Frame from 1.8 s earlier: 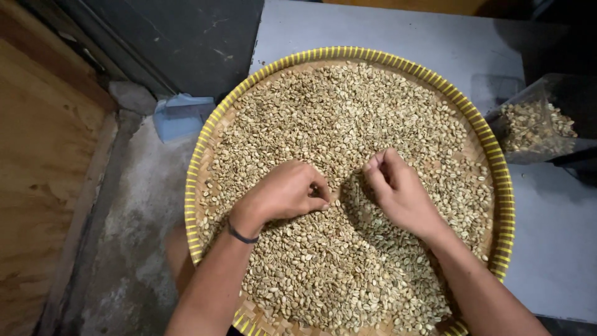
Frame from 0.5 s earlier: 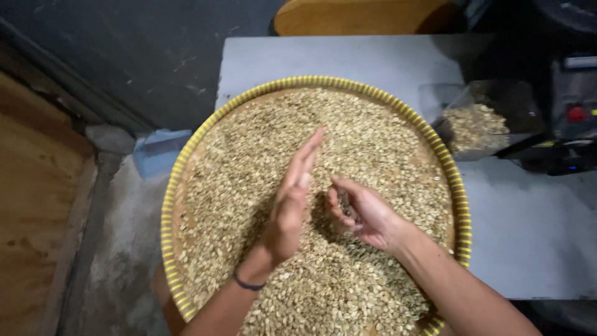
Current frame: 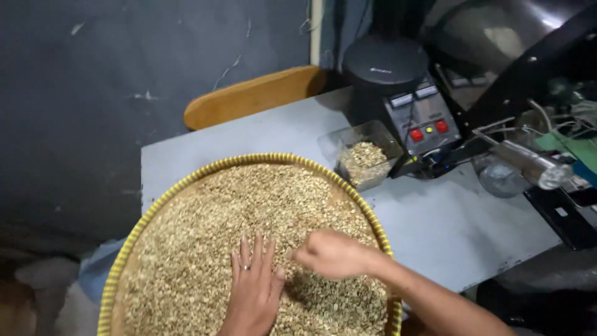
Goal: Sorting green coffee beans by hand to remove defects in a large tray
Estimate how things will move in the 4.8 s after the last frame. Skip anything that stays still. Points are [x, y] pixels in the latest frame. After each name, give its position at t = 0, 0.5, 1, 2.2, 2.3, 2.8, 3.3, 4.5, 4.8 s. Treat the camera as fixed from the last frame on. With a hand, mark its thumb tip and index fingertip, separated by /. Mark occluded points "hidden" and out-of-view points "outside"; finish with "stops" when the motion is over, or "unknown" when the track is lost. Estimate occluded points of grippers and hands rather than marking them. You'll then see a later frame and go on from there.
left hand: [283, 268]/[272, 237] [288, 283]/[271, 247] [293, 245]/[275, 211] [285, 173]/[274, 147] [287, 168]/[282, 144] [302, 183]/[318, 178] [318, 197]/[319, 196] [295, 194]/[297, 192] [296, 181]/[293, 186]
right hand: [292, 255]/[317, 275] [347, 124]/[341, 143] [345, 183]/[327, 177] [361, 220]/[346, 211] [358, 183]/[351, 177] [343, 176]/[349, 177] [347, 176]/[349, 170] [326, 195]/[326, 192] [329, 199]/[325, 196]

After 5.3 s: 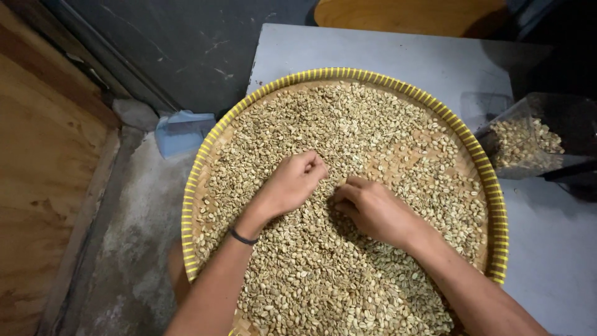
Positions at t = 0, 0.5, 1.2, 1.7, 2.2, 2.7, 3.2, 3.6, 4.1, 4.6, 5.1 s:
left hand: [318, 167]/[322, 180] [331, 190]/[332, 189] [321, 164]/[325, 157] [361, 195]/[363, 195] [323, 173]/[330, 166] [322, 170]/[324, 169] [316, 167]/[321, 164] [324, 168]/[329, 156] [303, 164]/[317, 154] [323, 188]/[325, 188] [327, 164]/[332, 161]
right hand: [341, 210]/[337, 208] [384, 158]/[382, 157] [367, 163]/[364, 158] [380, 150]/[377, 153] [374, 172]/[378, 167] [345, 168]/[338, 161] [370, 160]/[367, 168] [375, 163]/[382, 157] [345, 174]/[338, 171] [362, 174]/[376, 187] [369, 143]/[371, 155]

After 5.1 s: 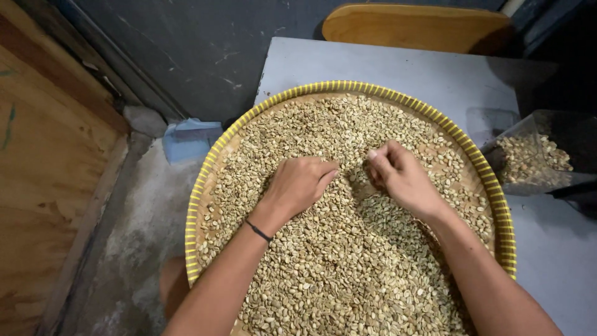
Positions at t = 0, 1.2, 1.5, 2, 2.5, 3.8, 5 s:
left hand: [333, 176]/[337, 173] [324, 171]/[327, 167] [331, 174]/[336, 170] [330, 175]/[324, 180] [331, 187]/[333, 187] [311, 169]/[315, 170] [306, 207]/[316, 197]
right hand: [375, 156]/[377, 168] [365, 160]/[365, 168] [369, 165]/[370, 161] [352, 187]/[346, 186] [378, 167]/[375, 164] [330, 207]/[331, 204] [360, 204]/[352, 196]

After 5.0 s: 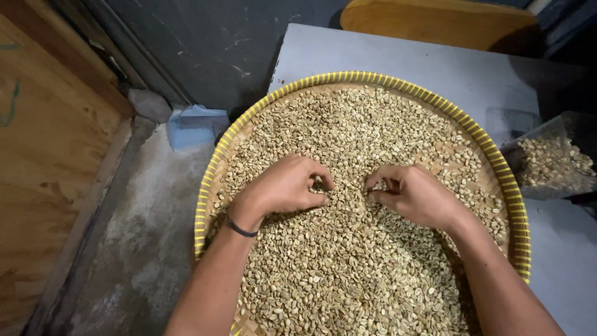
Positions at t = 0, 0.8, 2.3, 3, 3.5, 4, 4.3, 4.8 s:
handful of defective coffee beans: hidden [310, 176] hidden hidden [322, 178] [320, 173] [319, 170] [316, 166]
left hand: [322, 199]/[331, 190] [324, 159]/[329, 171] [326, 172]/[324, 172] [351, 208]/[356, 211] [332, 158]/[339, 168] [335, 177]/[336, 176] [333, 173]/[332, 176] [325, 147]/[330, 155]
right hand: [375, 200]/[367, 191] [367, 199]/[360, 197] [387, 188]/[387, 180] [413, 171]/[396, 179] [380, 191]/[377, 191] [393, 175]/[390, 171] [372, 176]/[360, 173] [364, 177]/[363, 180]

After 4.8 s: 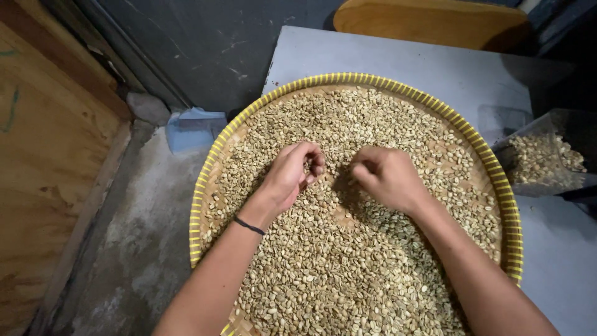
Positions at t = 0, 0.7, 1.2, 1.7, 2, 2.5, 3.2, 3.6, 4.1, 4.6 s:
handful of defective coffee beans: [308, 166] hidden hidden hidden [310, 171] [318, 186] [308, 180] hidden hidden hidden
left hand: [316, 147]/[321, 155] [320, 177]/[318, 178] [333, 186]/[338, 185] [338, 174]/[335, 180] [318, 150]/[324, 156] [324, 201]/[330, 199] [310, 189]/[320, 186] [309, 207]/[317, 203] [305, 203]/[308, 202] [317, 168]/[323, 181]
right hand: [355, 176]/[354, 180] [360, 167]/[351, 170] [365, 184]/[362, 181] [381, 164]/[374, 176] [361, 209]/[360, 215] [376, 183]/[374, 184] [350, 209]/[350, 207] [361, 190]/[362, 186] [370, 186]/[362, 196] [373, 169]/[358, 173]

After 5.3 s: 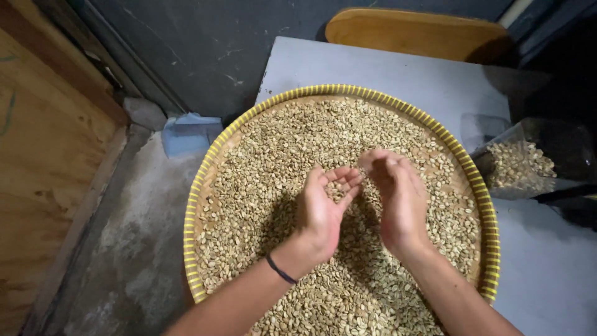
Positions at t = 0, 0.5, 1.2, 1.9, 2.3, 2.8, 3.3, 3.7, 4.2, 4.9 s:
left hand: [314, 167]/[347, 169] [382, 209]/[382, 169] [342, 284]/[339, 242] [302, 196]/[276, 159] [292, 179]/[272, 151] [289, 182]/[275, 148] [306, 187]/[312, 182] [306, 183]/[309, 185] [285, 153]/[288, 153] [301, 193]/[308, 188]
right hand: [393, 159]/[370, 155] [359, 190]/[344, 166] [404, 123]/[401, 144] [335, 179]/[346, 144] [289, 259]/[288, 209] [339, 274]/[317, 235] [331, 192]/[328, 185] [326, 182]/[323, 174] [325, 190]/[327, 184] [333, 175]/[320, 179]

